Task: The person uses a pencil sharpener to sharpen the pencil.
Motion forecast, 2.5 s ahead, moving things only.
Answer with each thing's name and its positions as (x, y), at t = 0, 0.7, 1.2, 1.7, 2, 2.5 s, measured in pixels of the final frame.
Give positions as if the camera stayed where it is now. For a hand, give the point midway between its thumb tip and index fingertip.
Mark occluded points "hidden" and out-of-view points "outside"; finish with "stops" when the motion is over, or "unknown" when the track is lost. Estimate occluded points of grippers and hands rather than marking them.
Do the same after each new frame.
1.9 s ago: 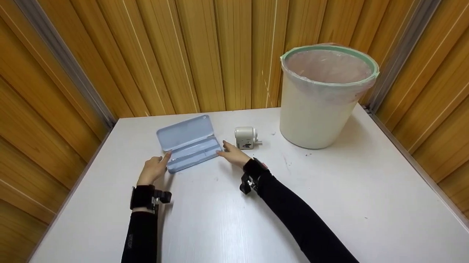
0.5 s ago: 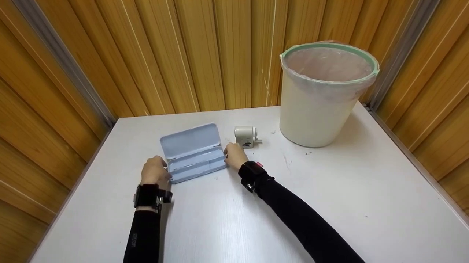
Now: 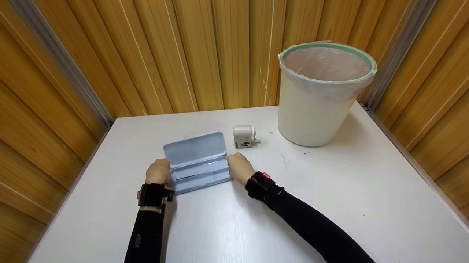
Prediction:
light blue pencil case: (197, 163) (206, 173) stops
green pencil: (194, 175) (200, 187) (202, 181) stops
left hand: (172, 182) (176, 188) (189, 181) (202, 180) stops
right hand: (236, 171) (243, 188) stops

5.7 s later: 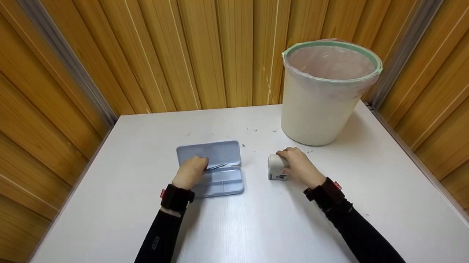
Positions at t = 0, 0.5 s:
green pencil: (210, 169) (222, 164)
left hand: (206, 173) (215, 166)

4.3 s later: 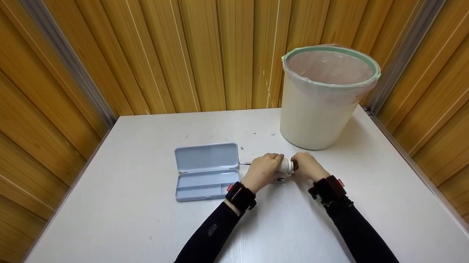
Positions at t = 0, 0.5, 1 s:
right hand: (296, 174) (301, 185) (302, 182)

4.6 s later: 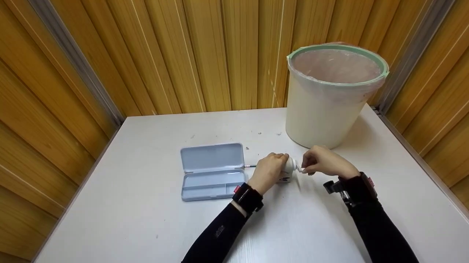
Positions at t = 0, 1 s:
right hand: (307, 175) (302, 153)

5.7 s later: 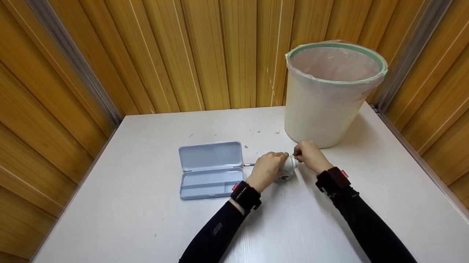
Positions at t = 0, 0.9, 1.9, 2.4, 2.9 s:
right hand: (299, 161) (304, 182) (305, 183) (307, 174) (305, 163)

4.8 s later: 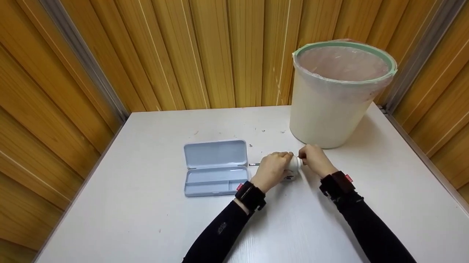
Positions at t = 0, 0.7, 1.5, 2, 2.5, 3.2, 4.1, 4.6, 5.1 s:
right hand: (306, 165) (309, 181) (311, 183) (311, 173) (310, 161) (305, 152) (303, 163) (308, 175) (309, 183)

